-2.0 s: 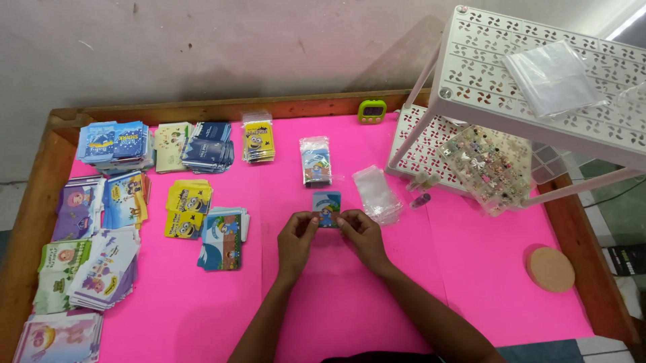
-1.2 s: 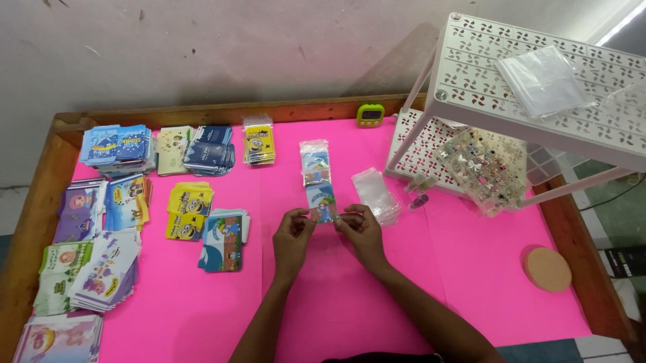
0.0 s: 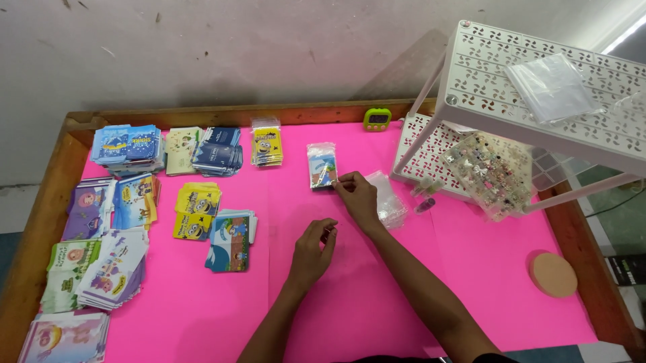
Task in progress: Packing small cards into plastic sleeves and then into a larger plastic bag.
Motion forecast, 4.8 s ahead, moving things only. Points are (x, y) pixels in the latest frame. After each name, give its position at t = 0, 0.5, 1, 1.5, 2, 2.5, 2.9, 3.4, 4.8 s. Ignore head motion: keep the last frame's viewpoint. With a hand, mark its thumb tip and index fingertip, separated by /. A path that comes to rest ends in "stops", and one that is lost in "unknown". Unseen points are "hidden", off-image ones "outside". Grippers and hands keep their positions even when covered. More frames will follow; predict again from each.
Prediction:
foldable blue cartoon card with white back: (230, 244) (230, 244) (230, 244) (230, 244) (232, 240) (236, 235) (316, 232) (341, 251) (326, 236)
small purple glue tape roller: (425, 205) (425, 205) (425, 205) (425, 205) (425, 205) (425, 205) (425, 205) (425, 205) (372, 232)
left hand: (333, 230)/(336, 223) (331, 229)/(332, 221) (301, 218)/(298, 211) (259, 222)/(245, 223) (248, 223)/(247, 225) (261, 213)/(257, 221) (295, 217)/(300, 226) (340, 241)/(330, 240) (334, 238)/(336, 221)
right hand: (334, 185)/(339, 181) (316, 193)/(321, 177) (326, 226)/(326, 217) (335, 247)/(336, 242) (336, 246)/(337, 242) (337, 246)/(337, 241) (356, 228)/(349, 228) (355, 228)/(354, 222) (366, 236)/(371, 225)

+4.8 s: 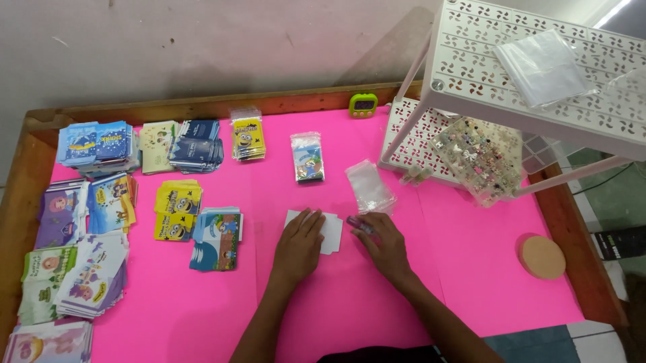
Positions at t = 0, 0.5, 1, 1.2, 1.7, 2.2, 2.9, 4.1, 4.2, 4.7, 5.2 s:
small purple glue tape roller: (360, 225) (352, 231) (344, 229) (331, 220) (325, 216) (346, 245) (344, 230) (344, 253) (349, 240) (346, 234) (331, 222)
left hand: (321, 233)/(323, 216) (317, 238)/(323, 227) (324, 242)/(322, 233) stops
right hand: (354, 230)/(358, 218) (344, 236)/(346, 226) (337, 233)/(338, 223) (326, 224)/(326, 215) (320, 221)/(321, 212) (337, 251)/(339, 241) (336, 235)/(340, 227) (339, 258)/(338, 249) (342, 247)/(343, 236) (340, 240)/(340, 230) (327, 225)/(328, 216)

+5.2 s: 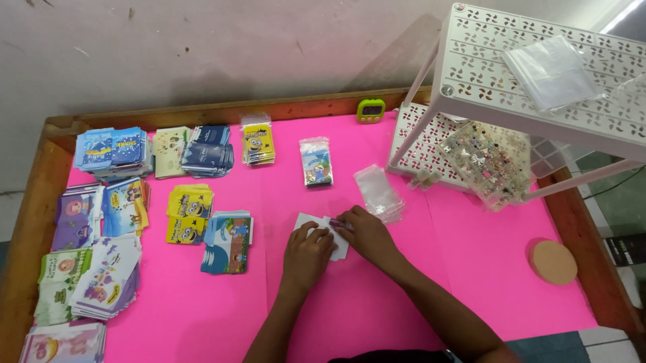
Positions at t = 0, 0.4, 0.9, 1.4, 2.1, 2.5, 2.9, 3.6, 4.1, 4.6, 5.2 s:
small purple glue tape roller: (341, 225) (336, 223) (356, 260) (357, 241) (358, 241) (357, 248) (359, 244) (359, 244) (359, 244) (359, 242) (356, 249)
right hand: (337, 229)/(338, 220) (333, 227)/(335, 218) (351, 266)/(348, 256) (348, 245)/(348, 234) (349, 243)/(352, 235) (349, 250)/(352, 242) (349, 247)/(353, 239) (349, 247)/(353, 238) (352, 247)/(353, 238) (353, 244)/(354, 236) (350, 252)/(349, 242)

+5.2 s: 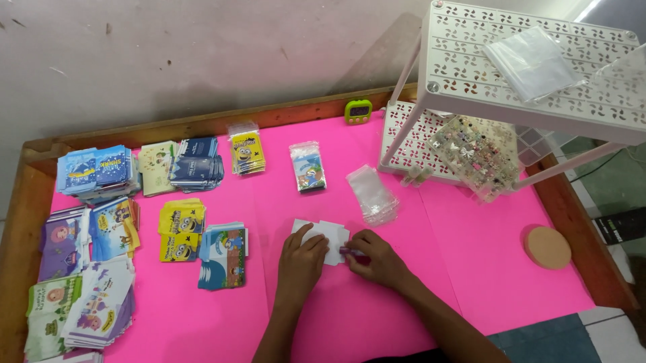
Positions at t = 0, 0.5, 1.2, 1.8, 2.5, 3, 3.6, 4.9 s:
small purple glue tape roller: (353, 252) (352, 235) (326, 223) (353, 252) (404, 196) (419, 191) (411, 190) (411, 190)
left hand: (323, 246)/(326, 243) (322, 246)/(326, 240) (331, 249)/(328, 247) (329, 248)/(319, 228) (319, 247)/(332, 227) (334, 269)/(327, 233) (321, 258)/(331, 238) (308, 264)/(321, 252)
right hand: (348, 255)/(346, 246) (345, 239)/(344, 230) (324, 227)/(319, 217) (349, 256)/(343, 249) (400, 202)/(400, 190) (407, 197)/(424, 185) (342, 247)/(347, 250) (342, 255)/(351, 263)

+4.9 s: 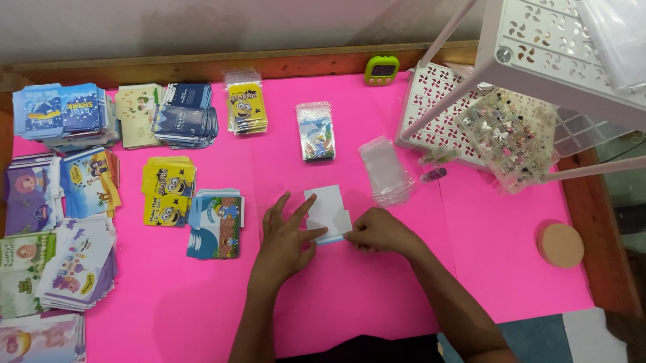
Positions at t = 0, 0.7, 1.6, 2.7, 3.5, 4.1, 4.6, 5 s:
foldable blue cartoon card with white back: (327, 215) (326, 214) (321, 227) (321, 228) (320, 227) (320, 228) (324, 229) (335, 231)
left hand: (310, 244)/(325, 232) (311, 245)/(324, 232) (326, 232)/(318, 230) (325, 224)/(327, 217) (316, 225)/(328, 214) (330, 223)/(332, 209) (332, 216)/(330, 209) (332, 212)/(330, 212)
right hand: (349, 239)/(357, 249) (349, 238)/(358, 248) (349, 219)/(346, 200) (330, 210)/(338, 217) (335, 210)/(340, 217) (342, 219)/(345, 205) (342, 222)/(345, 214) (342, 208)/(340, 205)

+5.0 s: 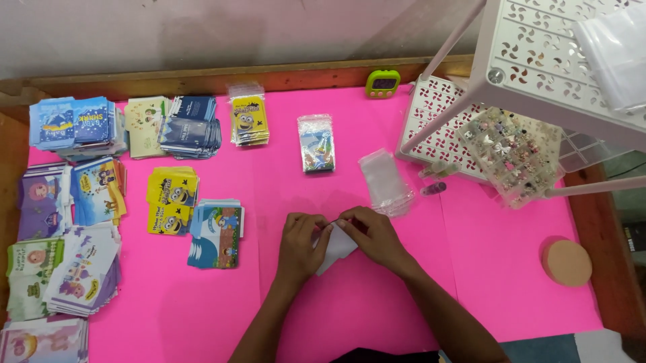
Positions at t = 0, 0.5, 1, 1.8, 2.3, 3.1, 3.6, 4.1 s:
foldable blue cartoon card with white back: (332, 245) (338, 254) (349, 249) (346, 257) (356, 247) (334, 228) (330, 213) (343, 214)
left hand: (330, 226)/(328, 226) (336, 231)/(336, 232) (336, 240)/(336, 236) (342, 239)/(339, 239) (339, 245)/(337, 243) (314, 221)/(318, 216) (313, 218)/(314, 208) (321, 228)/(331, 216)
right hand: (340, 222)/(338, 219) (340, 223)/(339, 226) (349, 218)/(349, 222) (342, 227)/(346, 230) (356, 215)/(353, 218) (363, 210)/(355, 201) (349, 225)/(342, 221) (347, 221)/(353, 214)

